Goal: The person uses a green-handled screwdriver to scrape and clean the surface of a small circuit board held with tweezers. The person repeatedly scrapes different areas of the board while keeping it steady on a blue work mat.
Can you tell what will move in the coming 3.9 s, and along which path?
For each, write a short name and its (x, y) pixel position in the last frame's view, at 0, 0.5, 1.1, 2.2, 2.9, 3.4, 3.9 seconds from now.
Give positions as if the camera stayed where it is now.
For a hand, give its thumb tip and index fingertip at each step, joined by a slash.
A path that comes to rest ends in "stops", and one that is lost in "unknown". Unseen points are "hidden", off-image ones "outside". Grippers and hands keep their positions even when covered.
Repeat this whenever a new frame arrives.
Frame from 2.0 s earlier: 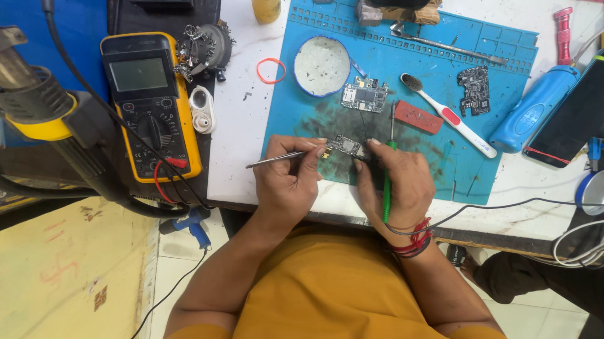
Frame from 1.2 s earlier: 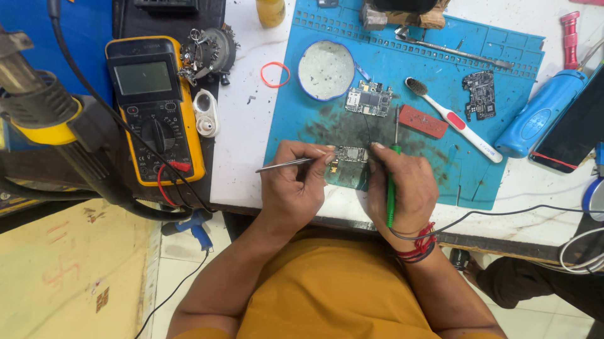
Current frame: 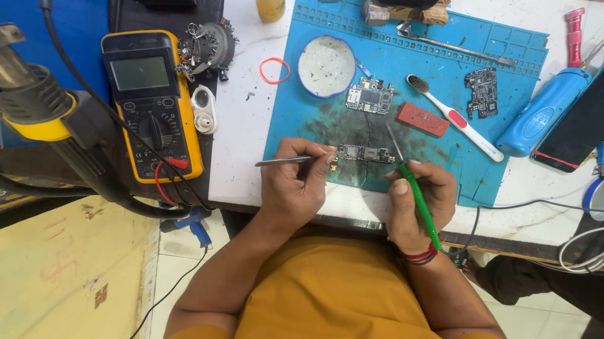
green-handled corded tool with metal tip: (412, 184) (417, 197) (404, 195) (402, 196) stops
right hand: (402, 183)/(417, 166) (396, 178)/(405, 174) (383, 177)/(392, 175) (377, 177)/(386, 177) stops

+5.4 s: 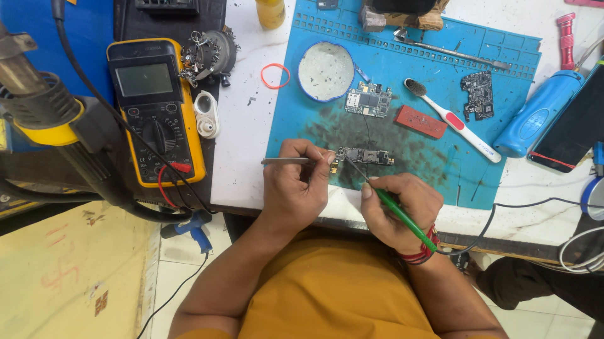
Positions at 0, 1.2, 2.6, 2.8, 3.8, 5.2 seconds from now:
green-handled corded tool with metal tip: (389, 202) (388, 202) (381, 197) (376, 188) (407, 202) (402, 203)
long narrow circuit board: (363, 156) (364, 157) (361, 155) (354, 145) (360, 139) (359, 140)
right hand: (365, 185)/(376, 185) (366, 185)/(376, 184) (365, 176)/(366, 160) (367, 173)/(363, 152) (385, 184)/(393, 184) (378, 185)/(386, 184)

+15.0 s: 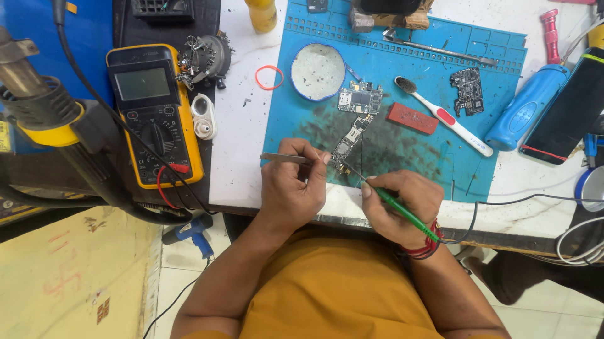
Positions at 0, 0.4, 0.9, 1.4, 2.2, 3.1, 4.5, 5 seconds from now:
green-handled corded tool with metal tip: (390, 200) (384, 193) (369, 188) (374, 183) (397, 179) (413, 196) stops
metal tweezers: (297, 159) (289, 157) (285, 158) (281, 159) (295, 160) (309, 161) stops
long narrow circuit board: (350, 140) (348, 142) (350, 141) (337, 148) (334, 154) stops
left hand: (327, 155)/(313, 156) (323, 154)/(308, 152) (319, 153)/(304, 152) (317, 152)/(301, 151) (327, 155)/(312, 153) (338, 160)/(324, 157) stops
right hand: (366, 185)/(375, 184) (355, 184)/(363, 164) (348, 179)/(352, 165) (359, 177)/(358, 163) (379, 175)/(396, 147) (388, 177)/(392, 177) stops

